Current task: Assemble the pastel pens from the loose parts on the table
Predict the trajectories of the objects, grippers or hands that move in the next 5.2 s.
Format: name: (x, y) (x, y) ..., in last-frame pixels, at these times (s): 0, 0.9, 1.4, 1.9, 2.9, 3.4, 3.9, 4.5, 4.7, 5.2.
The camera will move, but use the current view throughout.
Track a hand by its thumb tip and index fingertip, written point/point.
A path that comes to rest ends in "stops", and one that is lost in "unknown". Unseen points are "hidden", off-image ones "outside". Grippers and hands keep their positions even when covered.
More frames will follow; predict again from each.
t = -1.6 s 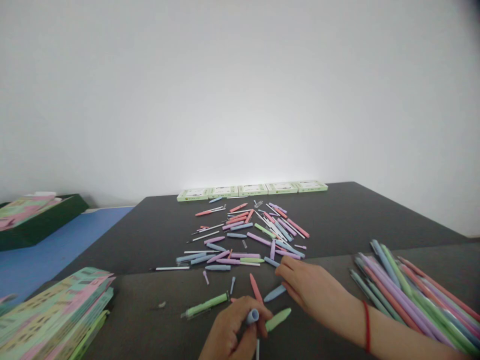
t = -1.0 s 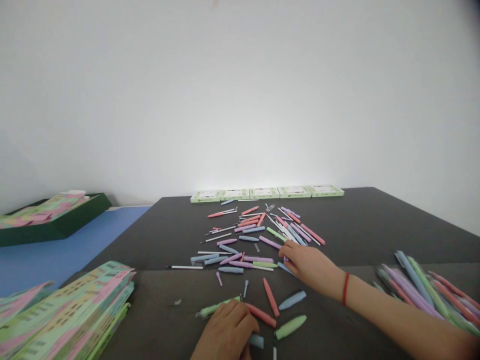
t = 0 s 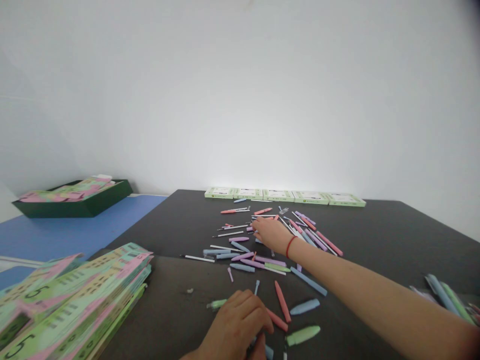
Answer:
blue pen barrel: (267, 351) (267, 351) (267, 351) (267, 351) (268, 350) (268, 350) (305, 351) (303, 346) (304, 353) outside
white ink refill: (238, 227) (319, 341) (313, 334) (324, 310) (349, 339) stops
white ink refill: (230, 234) (230, 234) (230, 234) (240, 228) (292, 293) outside (380, 334) (344, 349) (346, 359) (330, 357)
left hand: (254, 334)/(271, 339) (229, 247)/(235, 248) (223, 231)/(222, 225) (225, 229)/(224, 223) outside (252, 350)/(269, 345) (296, 349)/(298, 349) (303, 343)/(305, 349) (306, 351)/(308, 357) outside/(305, 355)
right hand: (254, 237)/(253, 230) (302, 309)/(292, 326) (310, 330)/(309, 346) (328, 317)/(311, 295) outside (312, 316)/(315, 331) (347, 290)/(346, 310) (312, 339)/(313, 349) (314, 341)/(310, 346) (305, 335)/(303, 343)

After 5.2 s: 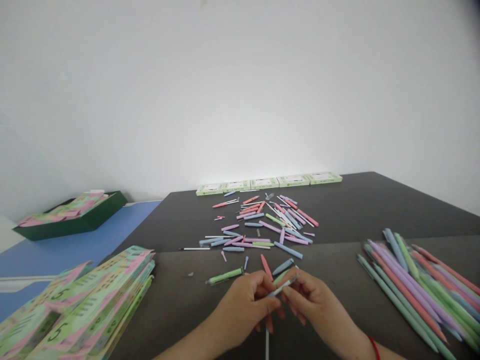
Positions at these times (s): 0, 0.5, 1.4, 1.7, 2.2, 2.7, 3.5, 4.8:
blue pen barrel: (269, 298) (263, 330) (264, 312) (257, 310) (263, 297) (265, 302) (268, 293) (267, 303)
white ink refill: (281, 288) (281, 283) (279, 289) (272, 279) (271, 278) (275, 281) (278, 279) hidden
blue pen tip section: hidden hidden (293, 233) (293, 233) (293, 233) (279, 230) (288, 247) (282, 294)
left hand: (283, 300)/(279, 298) (284, 293)/(289, 307) (282, 296)/(280, 311) (276, 286)/(272, 297) (274, 282)/(272, 296) (275, 289)/(275, 302) (279, 290)/(279, 304) (275, 304)/(280, 305)
right hand: (277, 285)/(278, 292) (276, 279)/(282, 291) (279, 276)/(284, 285) (303, 248)/(299, 251) (303, 236)/(301, 237) (283, 229)/(283, 233) (294, 245)/(298, 253) (280, 304)/(286, 313)

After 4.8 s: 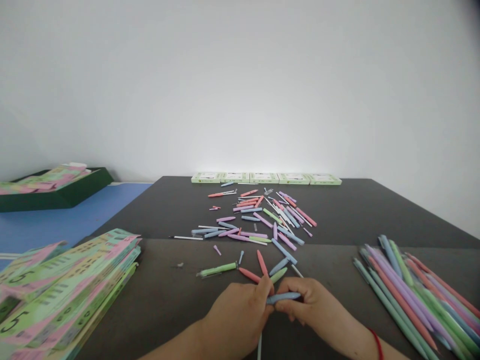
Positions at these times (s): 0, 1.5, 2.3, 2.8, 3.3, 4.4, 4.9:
blue pen barrel: (260, 302) (259, 298) (259, 296) (259, 296) (249, 261) (231, 269) (296, 267)
blue pen tip section: (285, 297) (284, 303) (289, 301) (289, 301) (285, 281) (286, 311) (317, 291)
left hand: (270, 305)/(274, 305) (265, 302)/(267, 299) (265, 297)/(269, 292) (261, 299)/(270, 291) (242, 240)/(251, 237) (226, 243)/(230, 252) (237, 261)/(253, 253)
right hand: (276, 304)/(280, 314) (282, 295)/(287, 318) (282, 308)/(277, 305) (279, 305)/(286, 316) (282, 279)/(272, 302) (278, 289)/(257, 312) (319, 298)/(329, 321)

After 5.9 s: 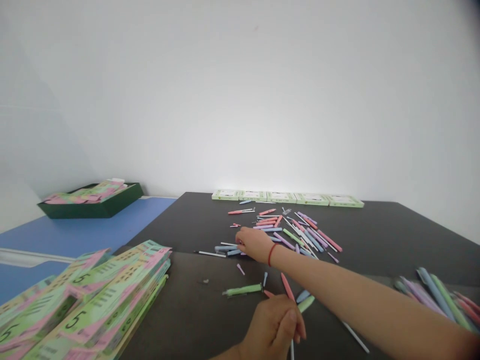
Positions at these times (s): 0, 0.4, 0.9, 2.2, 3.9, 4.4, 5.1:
blue pen barrel: (226, 248) (233, 244) (314, 294) (298, 315) hidden hidden (291, 298)
small clear pen part: hidden hidden hidden hidden hidden (296, 212) (298, 274)
left hand: (297, 312)/(304, 346) (297, 313)/(305, 348) (305, 323)/(307, 296) (306, 339)/(306, 345) unknown
right hand: (237, 247)/(238, 242) (243, 244)/(242, 242) (315, 291)/(313, 289) (215, 251)/(216, 245) (315, 240)/(313, 244) (296, 220)/(295, 216) (300, 265)/(299, 273)

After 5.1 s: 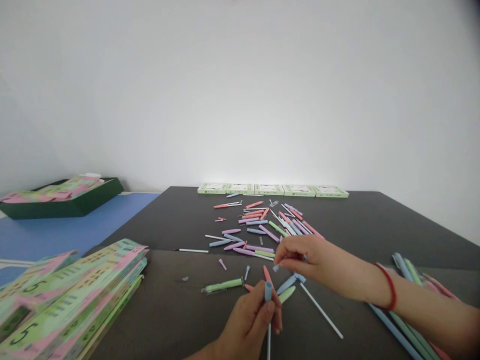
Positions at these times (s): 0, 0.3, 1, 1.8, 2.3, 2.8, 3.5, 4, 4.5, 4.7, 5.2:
white ink refill: (321, 310) (321, 310) (321, 310) (321, 310) (321, 310) (321, 310) (321, 310) (321, 310) (322, 309) (296, 272) (280, 271)
blue pen barrel: (268, 293) (271, 294) (265, 282) (260, 276) (263, 281) (268, 284) (268, 288) (256, 271) (256, 271) (260, 278) (265, 286)
small clear pen part: (276, 268) (277, 281) hidden hidden hidden hidden hidden hidden hidden hidden hidden
small blue pen plunger: hidden (284, 316) (322, 330) (363, 345) (348, 336) (274, 270) (272, 281) hidden hidden hidden hidden
left hand: (276, 300)/(282, 319) (276, 305)/(281, 320) (273, 292)/(278, 305) (268, 285)/(276, 298) (270, 289)/(275, 305) (272, 291)/(277, 306) (275, 294)/(277, 309) (266, 277)/(273, 281) (266, 278)/(271, 280) (267, 284)/(274, 291) (271, 293)/(278, 301)
right hand: (278, 259)/(277, 267) (279, 294)/(286, 301) outside outside (365, 341)/(354, 347) (271, 273)/(272, 273) (273, 281)/(267, 281) (297, 252)/(289, 253) (308, 286)/(311, 296) (296, 255)/(296, 272) (282, 263)/(281, 275)

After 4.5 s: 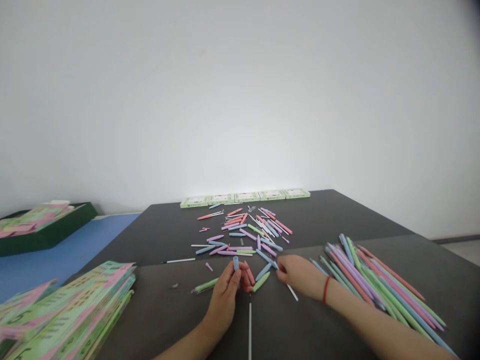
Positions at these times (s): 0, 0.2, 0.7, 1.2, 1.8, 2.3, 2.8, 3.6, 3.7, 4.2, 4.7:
white ink refill: (287, 284) (262, 256) (251, 256) (249, 271) (247, 273) (247, 278) (247, 275) (249, 273) (250, 273) (242, 264) (245, 266)
blue pen barrel: (236, 265) (240, 270) (244, 276) (246, 279) (244, 280) (243, 285) (242, 283) (243, 282) (243, 282) (238, 275) (240, 277)
small metal spring: hidden hidden hidden hidden hidden hidden hidden hidden hidden (250, 242) (249, 252)
left hand: (243, 268)/(249, 271) (245, 273)/(252, 279) (249, 279)/(255, 286) (248, 281)/(257, 283) (248, 281)/(254, 283) (247, 287)/(253, 289) (244, 281)/(253, 290) (245, 281)/(254, 292) (245, 280)/(254, 292) (241, 270)/(249, 285) (243, 274)/(250, 286)
right hand: (279, 271)/(282, 278) (264, 245)/(266, 259) (252, 252)/(253, 261) (246, 260)/(248, 273) (245, 262)/(245, 276) (244, 270)/(247, 285) (247, 250)/(239, 258) (215, 229)/(215, 224) (213, 229)/(213, 225) (248, 227)/(250, 234) (248, 244)/(249, 249)

